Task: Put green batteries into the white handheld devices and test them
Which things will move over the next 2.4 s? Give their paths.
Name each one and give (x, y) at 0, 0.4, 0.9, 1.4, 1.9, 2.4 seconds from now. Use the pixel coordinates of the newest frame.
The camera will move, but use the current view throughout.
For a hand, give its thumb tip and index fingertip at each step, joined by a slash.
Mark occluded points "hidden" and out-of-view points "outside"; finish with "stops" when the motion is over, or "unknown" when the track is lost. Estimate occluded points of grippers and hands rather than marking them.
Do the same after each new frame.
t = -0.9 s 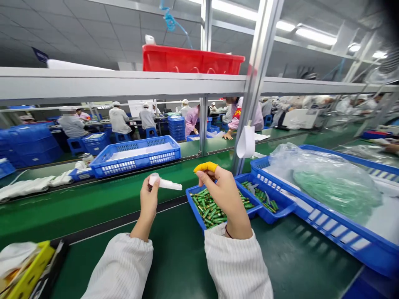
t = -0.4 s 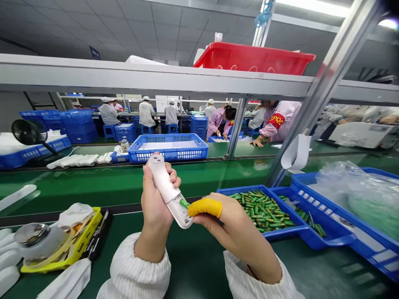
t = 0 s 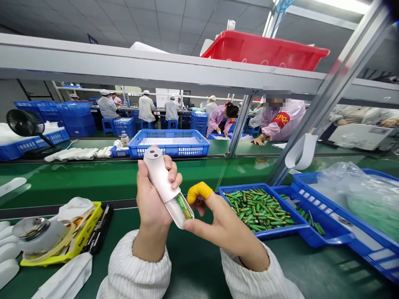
white handheld device: (167, 188) (165, 185) (173, 187) (175, 177) (191, 171) (197, 180)
left hand: (138, 159)/(158, 151) (134, 160)/(150, 151) (151, 159)/(168, 165) (146, 155)/(163, 155) (190, 167)/(193, 152) (190, 179)/(202, 168)
right hand: (179, 221)/(188, 209) (203, 192)/(199, 189) (184, 200)/(183, 190) (192, 197)/(186, 178) (208, 185)/(197, 179) (204, 187)/(197, 194)

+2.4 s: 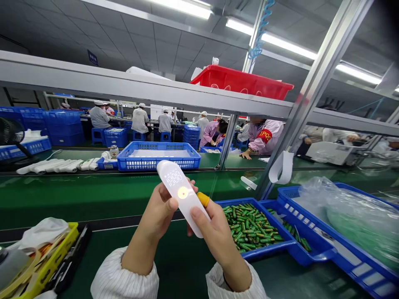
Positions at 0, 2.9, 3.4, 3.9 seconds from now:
right hand: (190, 204)/(184, 212) (245, 219)/(243, 217) (243, 217)/(245, 221) (241, 217)/(246, 224)

